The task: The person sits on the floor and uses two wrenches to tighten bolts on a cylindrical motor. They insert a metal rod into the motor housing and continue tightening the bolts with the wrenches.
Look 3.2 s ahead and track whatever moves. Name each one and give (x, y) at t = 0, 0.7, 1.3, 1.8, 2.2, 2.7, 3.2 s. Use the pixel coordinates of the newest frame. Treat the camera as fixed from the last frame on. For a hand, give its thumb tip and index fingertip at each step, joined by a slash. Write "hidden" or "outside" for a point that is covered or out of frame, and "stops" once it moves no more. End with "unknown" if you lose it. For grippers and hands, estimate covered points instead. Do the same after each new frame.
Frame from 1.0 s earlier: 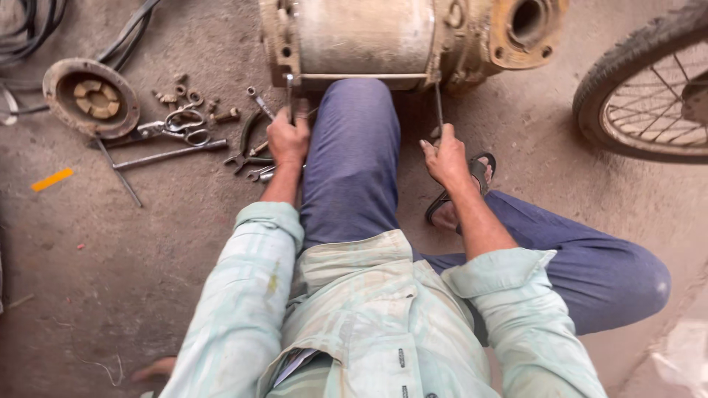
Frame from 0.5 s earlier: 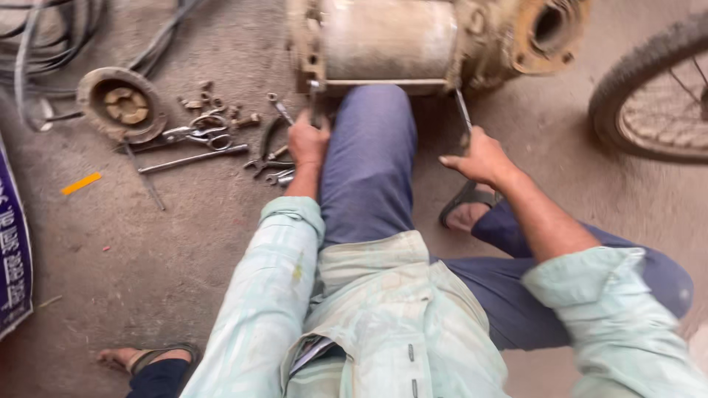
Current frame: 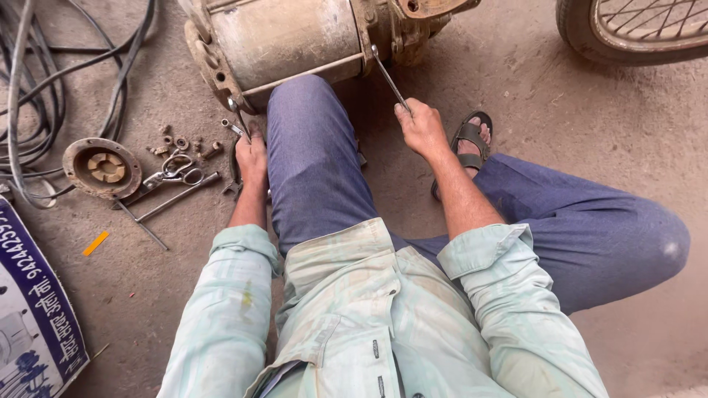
cylindrical pump motor: (321, 31) (321, 31) (321, 31) (321, 31) (326, 16) (334, 12) outside
short steel wrench: (241, 122) (258, 184) (278, 175) (216, 137) (144, 8) (190, 1) outside
long steel wrench: (393, 84) (397, 78) (398, 137) (384, 171) stops
left hand: (253, 109)/(263, 133) (265, 182)/(267, 188) (286, 173)/(285, 185) (237, 134)/(234, 143) (150, 1)/(165, 22) outside/(194, 3) outside
right hand: (397, 105)/(404, 115) (408, 98)/(414, 99) (406, 144)/(416, 144) (383, 80)/(403, 45) outside outside outside

